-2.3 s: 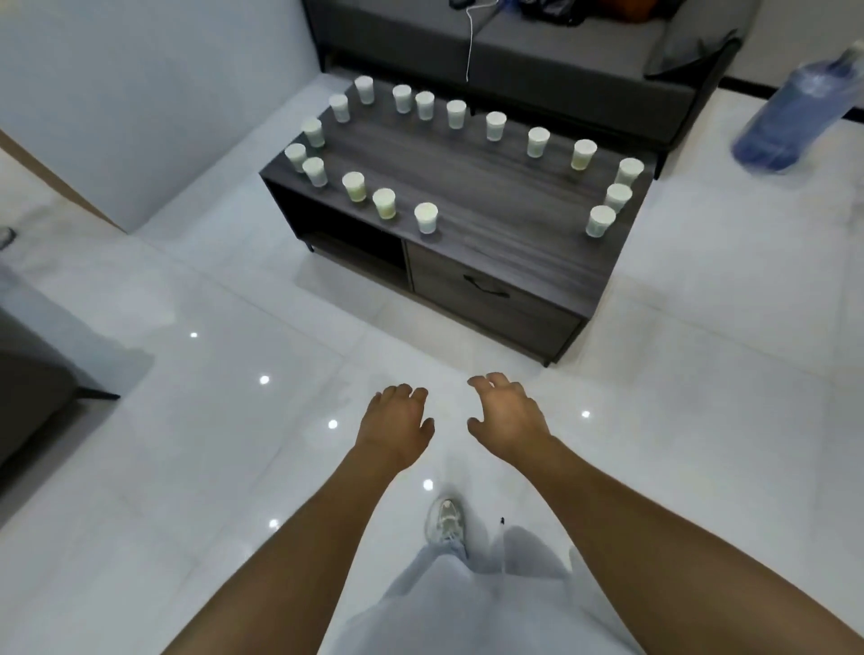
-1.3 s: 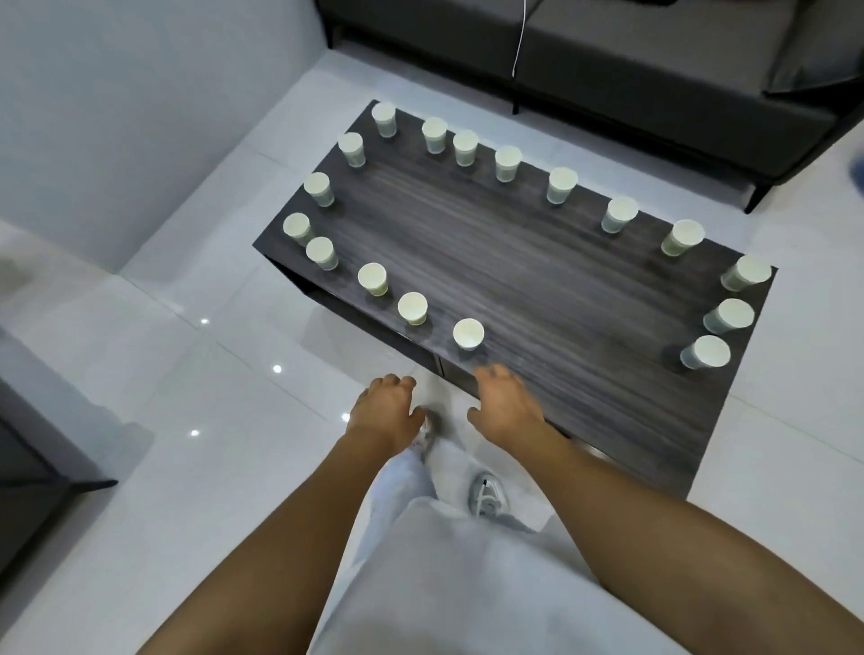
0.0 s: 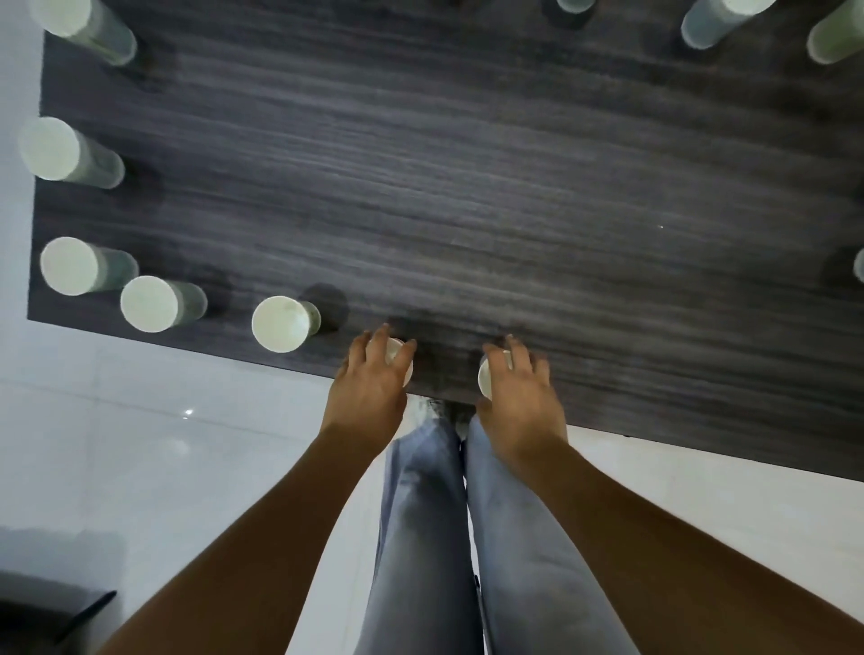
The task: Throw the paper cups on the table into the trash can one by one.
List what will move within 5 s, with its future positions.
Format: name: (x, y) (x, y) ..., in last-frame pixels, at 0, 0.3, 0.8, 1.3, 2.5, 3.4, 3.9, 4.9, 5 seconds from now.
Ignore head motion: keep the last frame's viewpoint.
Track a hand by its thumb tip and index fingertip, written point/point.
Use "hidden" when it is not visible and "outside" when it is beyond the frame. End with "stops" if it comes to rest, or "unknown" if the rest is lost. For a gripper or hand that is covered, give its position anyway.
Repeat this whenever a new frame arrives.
white paper cup: (491, 374) (518, 382) (648, 609) outside outside outside outside outside outside
white paper cup: (400, 361) (426, 366) (531, 512) outside outside outside outside outside outside
left hand: (399, 380)/(408, 331) (433, 392)/(439, 333) (516, 546)/(557, 459) outside outside outside outside outside outside
right hand: (483, 393)/(490, 337) (509, 403)/(520, 337) (621, 635)/(672, 554) outside outside outside outside outside outside

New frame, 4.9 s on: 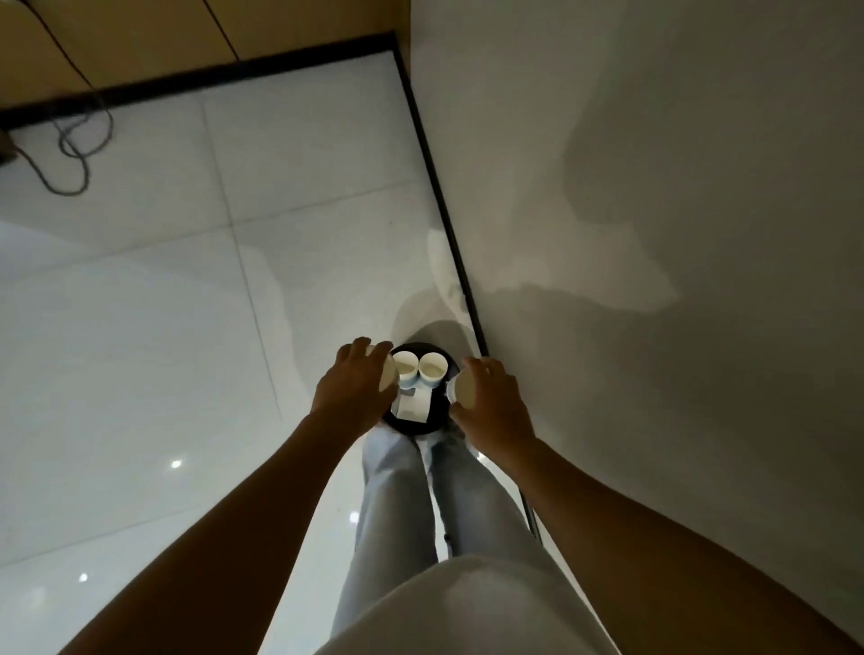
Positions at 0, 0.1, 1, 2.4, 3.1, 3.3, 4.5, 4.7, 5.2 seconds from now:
white paper cup: (463, 388) (455, 367) (427, 365) (391, 499) hidden hidden hidden hidden hidden
white paper cup: (387, 373) (390, 353) (409, 362) (356, 494) hidden hidden hidden hidden hidden
left hand: (396, 382)/(387, 338) (401, 365)/(391, 326) (417, 375)/(412, 347) (281, 618)/(239, 588) outside outside outside outside outside
right hand: (455, 400)/(466, 355) (447, 379)/(459, 340) (420, 373)/(428, 348) (309, 570)/(266, 523) outside outside outside outside outside

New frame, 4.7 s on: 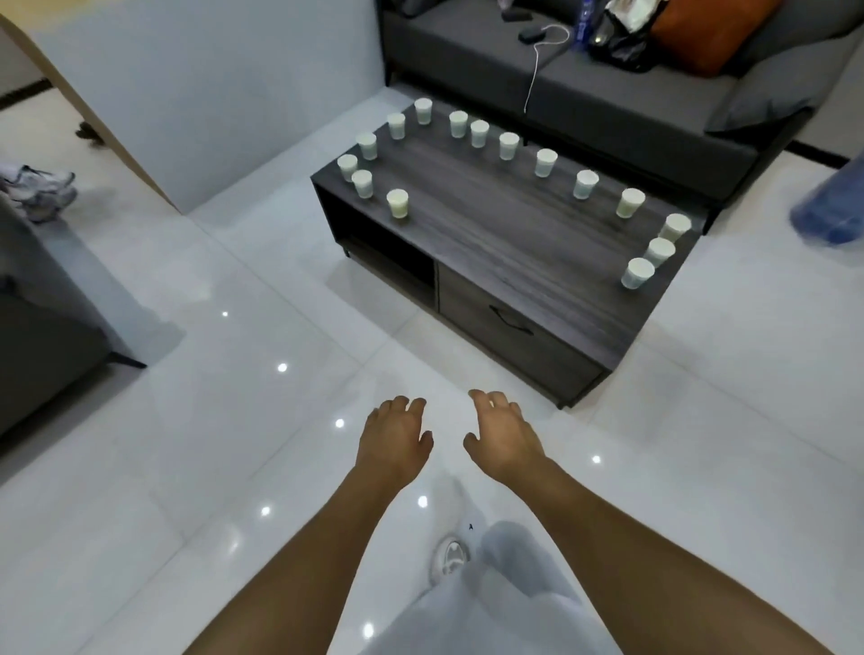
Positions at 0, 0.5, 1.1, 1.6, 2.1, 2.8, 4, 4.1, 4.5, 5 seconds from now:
white paper cup: (397, 203) (397, 203) (397, 203) (397, 203) (397, 203) (394, 203) (450, 214) (455, 239) (467, 370) (537, 569)
white paper cup: (362, 184) (362, 184) (362, 184) (362, 184) (362, 184) (370, 187) (445, 193) (452, 213) (485, 320) (599, 499)
left hand: (429, 424)/(420, 393) (399, 256)/(390, 241) (345, 179)/(341, 172) (340, 142)/(339, 138) (360, 153)/(359, 150) (368, 189)/(376, 178) (432, 188)/(454, 195) (441, 206)/(468, 214) (475, 310)/(504, 331) (591, 492)/(622, 533)
right hand: (468, 429)/(474, 388) (441, 258)/(440, 237) (384, 178)/(389, 166) (379, 149)/(386, 143) (389, 163)/(398, 158) (387, 206)/(396, 197) (438, 210)/(472, 210) (444, 234)/(481, 235) (453, 357)/(493, 381) (530, 543)/(559, 607)

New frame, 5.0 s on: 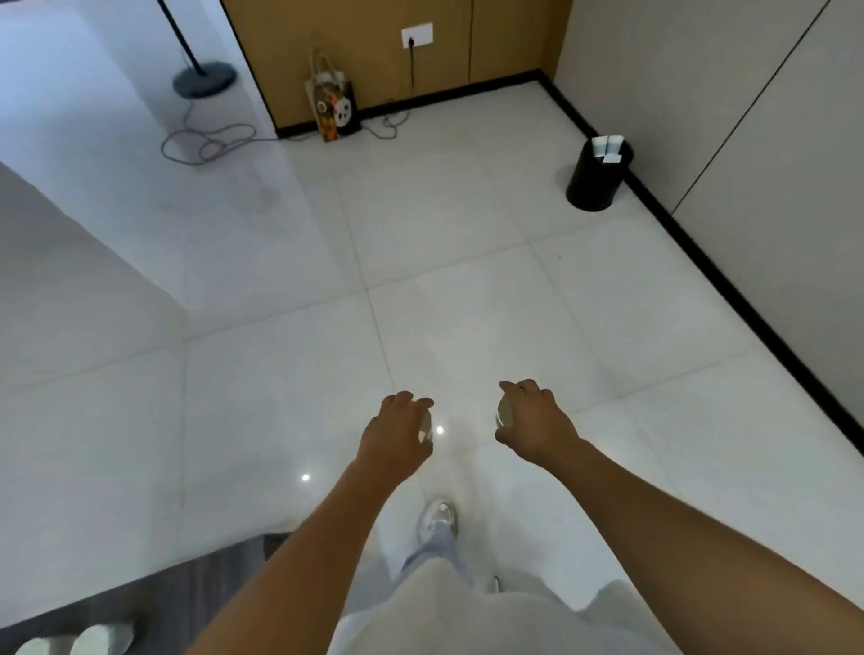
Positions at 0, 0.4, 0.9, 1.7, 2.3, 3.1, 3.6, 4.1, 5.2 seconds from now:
white paper cup: (505, 412) (527, 316) (597, 191) (661, 74) (687, 43) (648, 66) (619, 121) (617, 139) (617, 139)
white paper cup: (425, 424) (463, 308) (548, 177) (620, 63) (649, 39) (621, 65) (607, 122) (605, 141) (605, 141)
left hand: (430, 432)/(430, 395) (466, 310)/(471, 286) (551, 177)/(556, 159) (623, 61)/(629, 51) (657, 34)/(651, 30) (627, 61)/(615, 55) (613, 118)/(602, 114) (613, 139)/(601, 133) (634, 44)/(616, 50)
right hand: (501, 430)/(504, 385) (521, 326)/(531, 293) (591, 196)/(601, 177) (655, 74)/(668, 65) (684, 44)/(686, 36) (644, 65)/(645, 61) (619, 121)/(617, 116) (611, 141)/(608, 133) (638, 39)/(620, 39)

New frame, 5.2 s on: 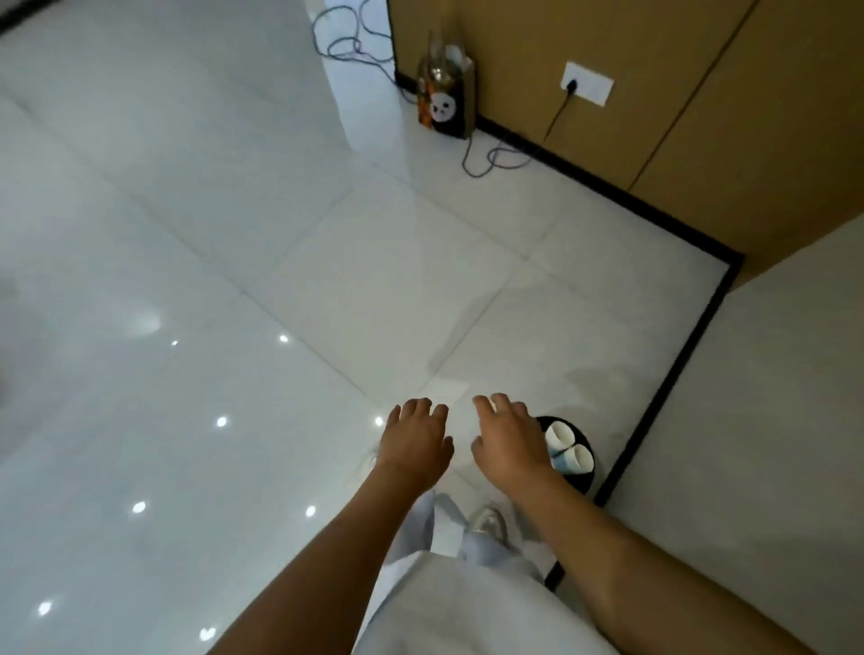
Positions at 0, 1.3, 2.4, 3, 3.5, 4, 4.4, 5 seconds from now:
left hand: (451, 431)/(442, 402) outside outside outside outside outside outside outside
right hand: (476, 431)/(475, 393) outside outside outside outside outside outside outside

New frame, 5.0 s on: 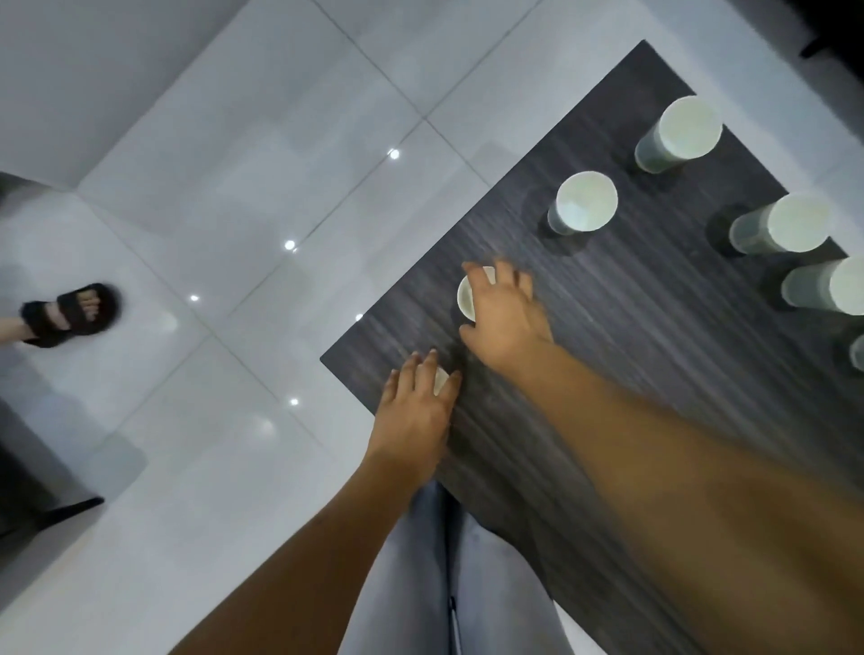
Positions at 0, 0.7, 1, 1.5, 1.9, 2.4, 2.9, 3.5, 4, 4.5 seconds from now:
white paper cup: (436, 382) (434, 385) (415, 489) outside outside outside outside outside outside outside
white paper cup: (475, 293) (539, 392) (560, 561) outside outside outside outside outside outside outside
left hand: (446, 414)/(455, 360) (437, 418)/(465, 352) (409, 548)/(462, 459) outside outside outside outside outside outside outside
right hand: (469, 324)/(470, 261) (525, 427)/(545, 349) (536, 624)/(602, 527) outside outside outside outside outside outside outside

